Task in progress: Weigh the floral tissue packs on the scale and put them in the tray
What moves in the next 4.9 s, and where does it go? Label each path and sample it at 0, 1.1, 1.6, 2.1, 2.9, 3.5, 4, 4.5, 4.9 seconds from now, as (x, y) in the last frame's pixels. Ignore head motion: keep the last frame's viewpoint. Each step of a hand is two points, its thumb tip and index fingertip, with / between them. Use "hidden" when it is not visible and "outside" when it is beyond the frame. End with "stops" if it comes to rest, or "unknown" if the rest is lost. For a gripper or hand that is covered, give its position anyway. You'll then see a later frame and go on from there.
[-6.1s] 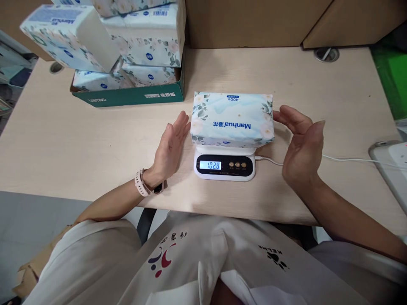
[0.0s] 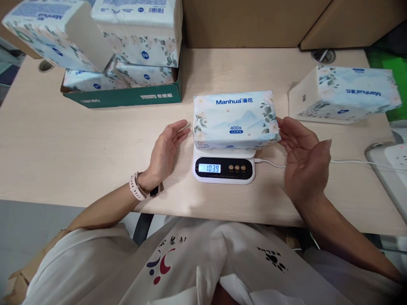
floral tissue pack: (345, 94) (345, 94) (345, 94) (345, 94) (345, 94) (379, 87) (398, 88) stops
floral tissue pack: (235, 119) (235, 119) (235, 119) (235, 119) (278, 81) (321, 81) (322, 77) stops
floral tissue pack: (137, 30) (137, 30) (137, 30) (137, 30) (137, 30) (137, 30) (137, 30) (147, 30) (225, 117)
left hand: (170, 122)/(186, 124) (172, 135)/(182, 111) (199, 157)/(167, 92) (178, 119)/(182, 93) (264, 100)/(264, 42) (298, 112)/(306, 53) outside outside/(107, 6) (184, 134)/(201, 85)
right hand: (329, 137)/(282, 120) (318, 146)/(296, 113) (296, 145)/(291, 108) (303, 144)/(301, 105) (289, 89)/(294, 60) (347, 102)/(396, 70) (346, 56)/(337, 34) unknown

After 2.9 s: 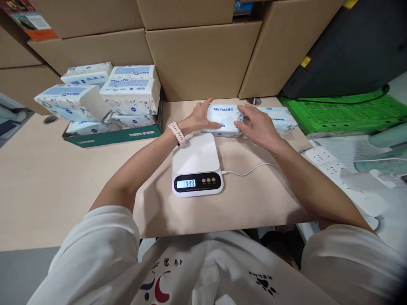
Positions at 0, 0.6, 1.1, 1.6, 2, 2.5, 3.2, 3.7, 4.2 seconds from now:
floral tissue pack: (280, 119) (289, 117) stops
floral tissue pack: (225, 119) (254, 116) (241, 115) stops
floral tissue pack: (129, 96) (129, 96) (129, 96) (139, 98) (186, 142) (198, 144) stops
left hand: (220, 130)/(213, 98) (247, 136)/(242, 102) (126, 68)/(116, 62) (100, 83)/(112, 87) (155, 153)/(169, 125) (142, 154)/(149, 133) (141, 155)/(154, 142) (143, 154)/(157, 144) (145, 155)/(159, 146)
right hand: (232, 122)/(232, 107) (276, 127)/(294, 108) (245, 106)/(243, 96) unknown

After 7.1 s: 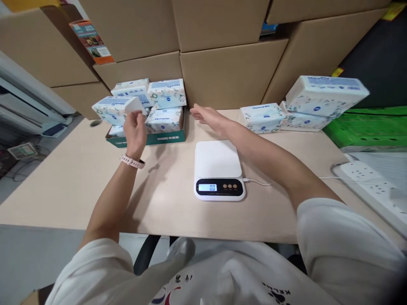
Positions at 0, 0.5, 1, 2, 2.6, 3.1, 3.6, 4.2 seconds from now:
floral tissue pack: (167, 92) (169, 94) (202, 127) (222, 144) stops
left hand: (140, 112)/(143, 113) (139, 82)/(152, 90) (171, 138)/(187, 126) (171, 153)/(177, 152) (170, 152)/(179, 153) (172, 153)/(180, 155) (174, 153)/(181, 155) (174, 155)/(181, 155)

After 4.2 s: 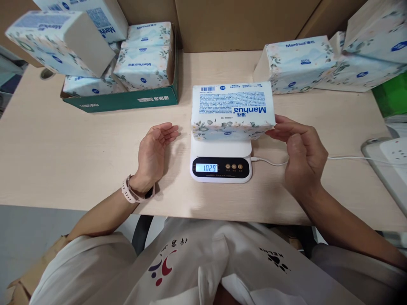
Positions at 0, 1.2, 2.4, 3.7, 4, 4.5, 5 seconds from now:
floral tissue pack: (232, 110) (232, 110) (330, 17) (334, 14) stops
floral tissue pack: (144, 67) (144, 67) (144, 67) (145, 68) (143, 69) outside (229, 113)
left hand: (160, 126)/(170, 126) (186, 124)/(183, 101) (280, 74)/(266, 3) (130, 63)/(120, 64) (129, 59)/(131, 78) outside/(63, 7) (190, 88)/(176, 113)
right hand: (290, 137)/(274, 125) (275, 125)/(271, 97) outside (137, 59)/(157, 62) (133, 54)/(156, 58) unknown

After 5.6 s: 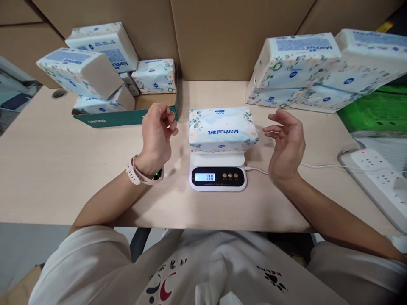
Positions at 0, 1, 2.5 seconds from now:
left hand: (168, 105)/(164, 118) (171, 107)/(179, 107) (191, 100)/(206, 107)
right hand: (296, 127)/(274, 113) (284, 133)/(257, 121) (254, 142)/(250, 116)

